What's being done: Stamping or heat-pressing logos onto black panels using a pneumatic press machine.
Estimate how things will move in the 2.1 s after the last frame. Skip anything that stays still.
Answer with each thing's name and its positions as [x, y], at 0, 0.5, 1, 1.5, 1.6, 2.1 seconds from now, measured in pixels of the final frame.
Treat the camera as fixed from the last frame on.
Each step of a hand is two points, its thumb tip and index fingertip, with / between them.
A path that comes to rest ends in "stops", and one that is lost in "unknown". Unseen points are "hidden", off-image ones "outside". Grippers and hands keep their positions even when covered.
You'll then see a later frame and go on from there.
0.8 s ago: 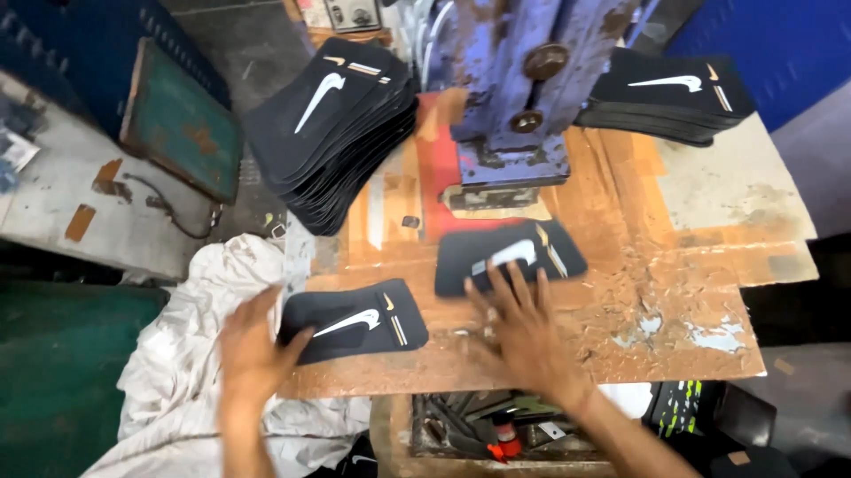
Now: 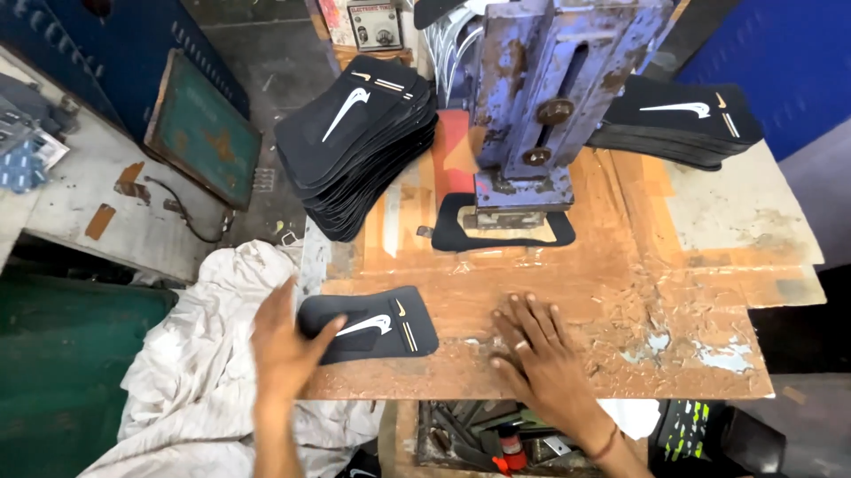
black panel with white swoosh logo: [368, 324] [324, 198] [352, 111] stops
short stack of black logo panels: [675, 122] [675, 122] [675, 122] [673, 136] [667, 141] [723, 208]
left hand: [341, 317]/[307, 286] [272, 219]/[261, 207] [356, 274]/[350, 264] [425, 329]/[411, 300] stops
right hand: [496, 359]/[498, 310] [500, 362]/[505, 317] [768, 139]/[784, 138] [703, 139]/[713, 151] [703, 153]/[725, 158] [697, 235]/[744, 197]

